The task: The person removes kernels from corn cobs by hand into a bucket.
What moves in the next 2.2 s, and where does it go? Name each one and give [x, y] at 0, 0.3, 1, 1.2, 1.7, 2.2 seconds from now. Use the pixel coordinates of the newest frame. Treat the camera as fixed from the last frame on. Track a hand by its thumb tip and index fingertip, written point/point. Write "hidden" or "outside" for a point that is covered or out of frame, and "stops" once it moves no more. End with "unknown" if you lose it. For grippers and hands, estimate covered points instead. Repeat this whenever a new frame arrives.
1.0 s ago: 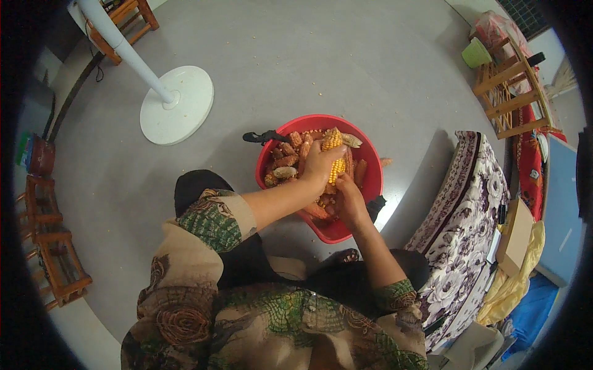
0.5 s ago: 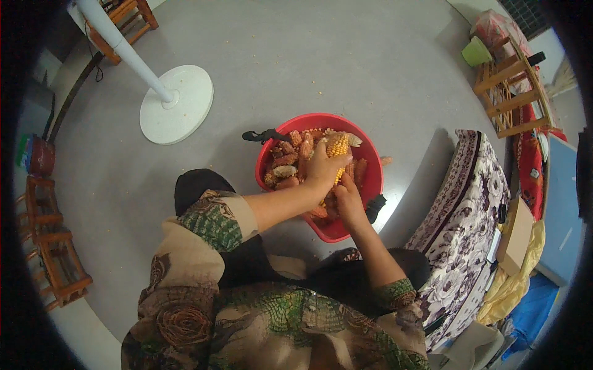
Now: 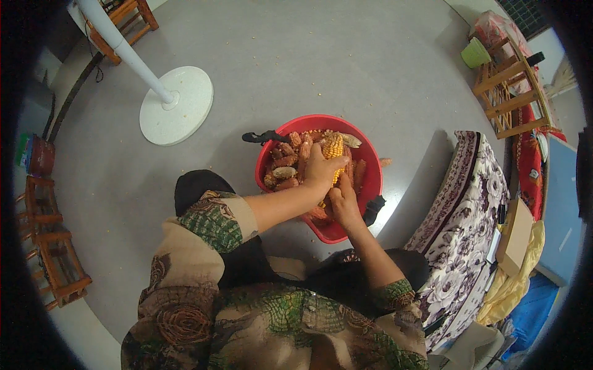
left hand: [346, 154]/[332, 147] [346, 155]/[330, 143] [346, 156]/[338, 149] [347, 166]/[334, 157] [338, 155]/[324, 146] [345, 162]/[329, 152]

